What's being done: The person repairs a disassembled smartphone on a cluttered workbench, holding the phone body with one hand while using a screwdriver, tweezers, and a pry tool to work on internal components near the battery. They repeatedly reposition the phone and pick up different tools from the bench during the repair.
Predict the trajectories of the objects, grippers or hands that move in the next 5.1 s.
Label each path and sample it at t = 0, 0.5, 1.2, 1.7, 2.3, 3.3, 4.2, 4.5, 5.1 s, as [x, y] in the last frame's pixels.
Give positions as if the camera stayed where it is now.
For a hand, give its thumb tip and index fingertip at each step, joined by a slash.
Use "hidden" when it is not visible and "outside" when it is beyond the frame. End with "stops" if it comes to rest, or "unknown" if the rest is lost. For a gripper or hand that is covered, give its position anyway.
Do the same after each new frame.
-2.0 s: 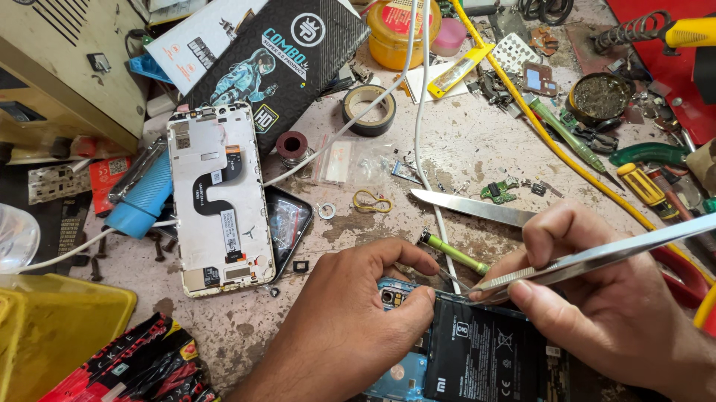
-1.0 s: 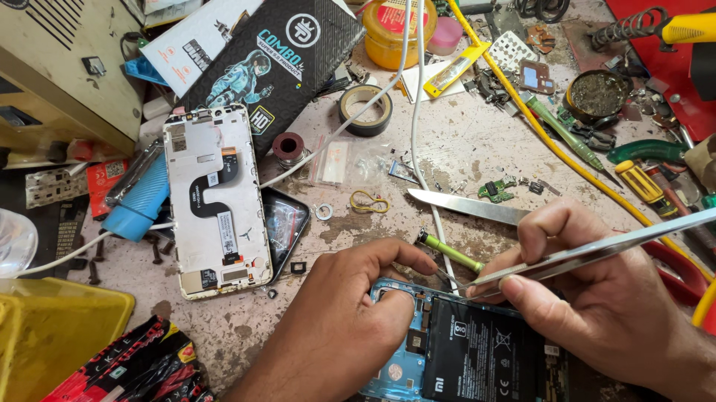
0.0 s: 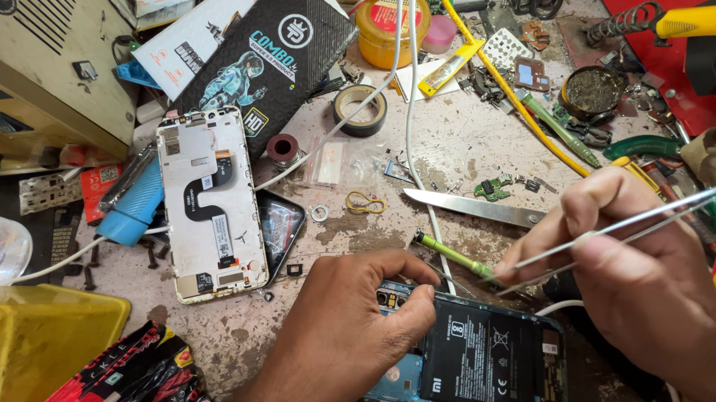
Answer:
blue opened smartphone with black battery: [459, 347] [459, 346] [457, 347] [459, 347] [459, 347] [459, 345] [464, 346] [466, 347] [474, 347]
metal tweezers: [613, 238] [591, 240] [589, 234] [588, 234] [583, 229] [568, 252] [511, 282] [512, 282] [502, 297]
left hand: [428, 297]/[424, 300] [426, 299]/[439, 285] [429, 297]/[445, 290] [427, 297]/[446, 295] [427, 303]/[444, 298] [424, 301]/[430, 298] [437, 295]/[450, 281] [440, 294]/[453, 277] [436, 299]/[458, 269]
right hand: [576, 243]/[578, 234] [526, 277]/[515, 250] [506, 285]/[512, 260] [506, 284]/[511, 259] [507, 280]/[511, 258] [536, 274]/[523, 268] [479, 310]/[470, 289] [479, 312]/[472, 289] [482, 313]/[467, 283]

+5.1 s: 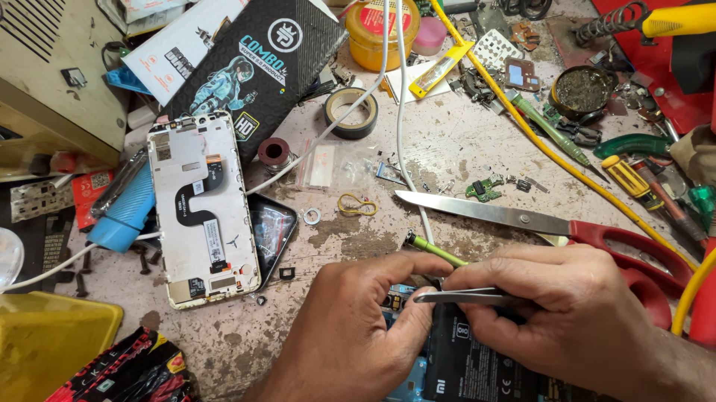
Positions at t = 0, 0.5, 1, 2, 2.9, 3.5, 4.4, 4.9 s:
blue opened smartphone with black battery: [463, 349] [465, 351] [469, 352] [481, 360] stops
metal tweezers: [492, 297] [500, 288] [512, 279] [522, 302] [505, 296] stops
left hand: [425, 302]/[446, 271] [417, 306]/[433, 253] [425, 306]/[444, 237] [425, 325]/[432, 230] [417, 313]/[415, 216] [421, 315]/[408, 217] [420, 315]/[417, 217] [417, 313]/[419, 218]
right hand: [472, 314]/[457, 285] [472, 307]/[454, 283] [479, 309]/[460, 271] [490, 326]/[472, 298] [487, 321]/[460, 291] [483, 323]/[455, 290] [488, 322]/[472, 307] [483, 322]/[463, 303]

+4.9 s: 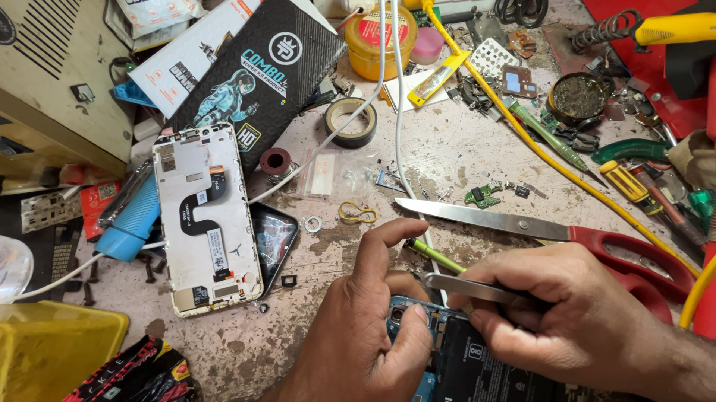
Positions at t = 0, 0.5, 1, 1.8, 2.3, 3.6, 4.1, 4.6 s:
blue opened smartphone with black battery: [473, 367] [474, 367] [475, 369] [460, 370] stops
metal tweezers: [498, 295] [498, 294] [509, 267] [585, 202] [576, 247] [576, 218] [564, 245] [547, 263]
left hand: [412, 316]/[414, 222] [433, 317]/[413, 224] [431, 321]/[416, 228] [412, 322]/[418, 293] [404, 326]/[420, 301] [386, 326]/[410, 322] [390, 322]/[419, 315] [393, 312]/[413, 314]
right hand: [480, 326]/[460, 306] [481, 326]/[465, 311] [495, 297]/[477, 278] [582, 219]/[520, 241] [510, 295]/[510, 267] [525, 221]/[534, 224] [509, 263]/[521, 254] [498, 291]/[500, 271]

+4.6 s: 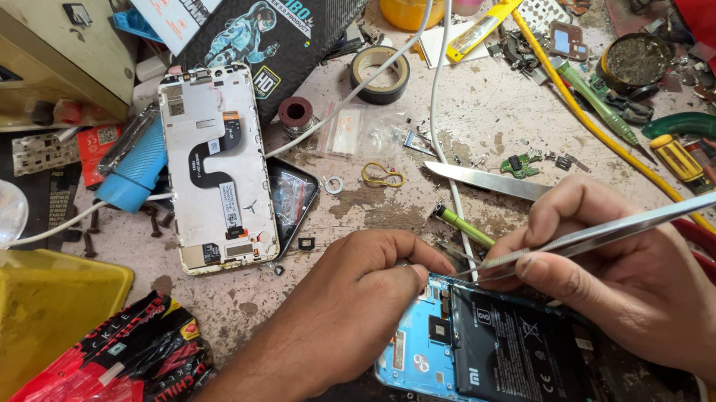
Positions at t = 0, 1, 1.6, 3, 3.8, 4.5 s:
metal tweezers: [593, 237] [595, 248] [593, 213] [584, 243] stops
left hand: [422, 279]/[439, 283] [410, 279]/[433, 281] [403, 280]/[432, 283] [408, 276]/[437, 281] stops
right hand: [535, 264]/[537, 244] [528, 274]/[544, 251] [557, 223]/[560, 211] [517, 277]/[541, 234] stops

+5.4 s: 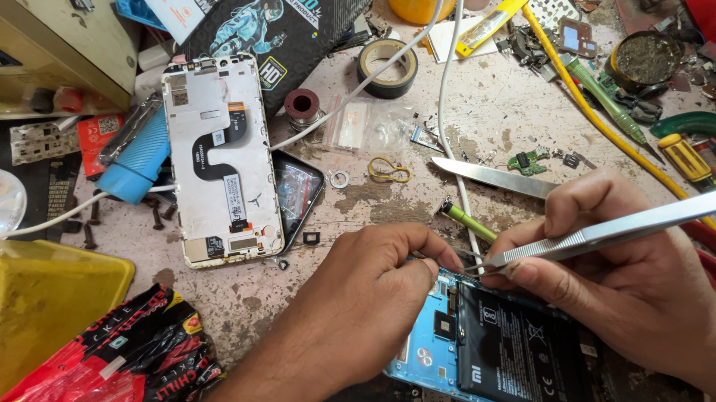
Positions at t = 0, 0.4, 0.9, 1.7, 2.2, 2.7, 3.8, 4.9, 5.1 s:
blue opened smartphone with black battery: [489, 338] [487, 338] [497, 337] [507, 338] [506, 340] [505, 338] [521, 343] [514, 337] [513, 338]
metal tweezers: [599, 237] [612, 223] [629, 165] [647, 208] [657, 224] [659, 317] [674, 180] [633, 183] [635, 181]
left hand: [416, 274]/[441, 274] [409, 277]/[434, 279] [438, 268]/[442, 275] [442, 287]/[456, 267] [452, 281]/[459, 263] [446, 282]/[455, 270] [465, 294]/[482, 254] [461, 282]/[451, 270] [461, 283]/[451, 270]
right hand: [532, 266]/[557, 235] [552, 247]/[577, 216] [617, 210]/[584, 236] [582, 248]/[583, 216] [569, 259]/[590, 220] [529, 314]/[565, 307] [649, 193]/[624, 189] [581, 203]/[599, 176] [583, 206]/[603, 171]

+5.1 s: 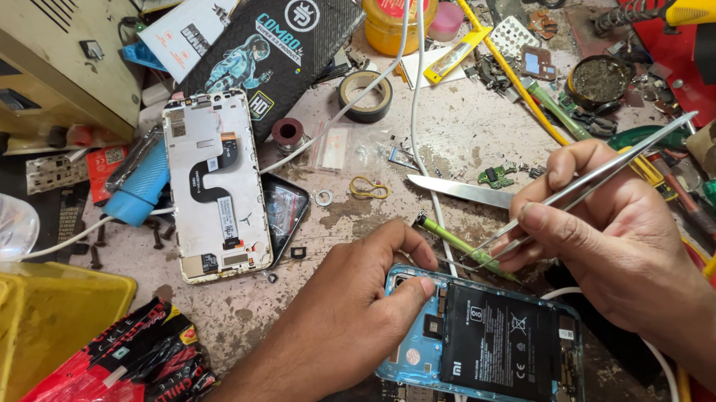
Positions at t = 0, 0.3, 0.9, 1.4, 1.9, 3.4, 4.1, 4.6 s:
blue opened smartphone with black battery: [477, 335] [479, 337] [481, 349] [480, 357] [479, 355] [476, 350] [470, 345] [470, 347]
metal tweezers: [582, 188] [614, 178] [516, 237] [517, 222] [549, 221] [578, 195] [577, 242] [556, 260]
lime green precision screwdriver with black cap: [470, 250] [470, 250] [473, 255] [486, 232] [470, 259] stops
left hand: [428, 285]/[422, 275] [431, 292]/[425, 273] [441, 301]/[437, 275] [438, 313]/[433, 278] [424, 317]/[429, 290] [412, 299]/[438, 282] [421, 297]/[448, 279] [403, 301]/[441, 282]
right hand: [539, 212]/[556, 180] [577, 193]/[575, 184] [500, 277]/[507, 252] [497, 252]/[511, 234] [539, 228]/[523, 255] [574, 204]/[542, 220] [522, 275]/[550, 242] [512, 281]/[545, 256]

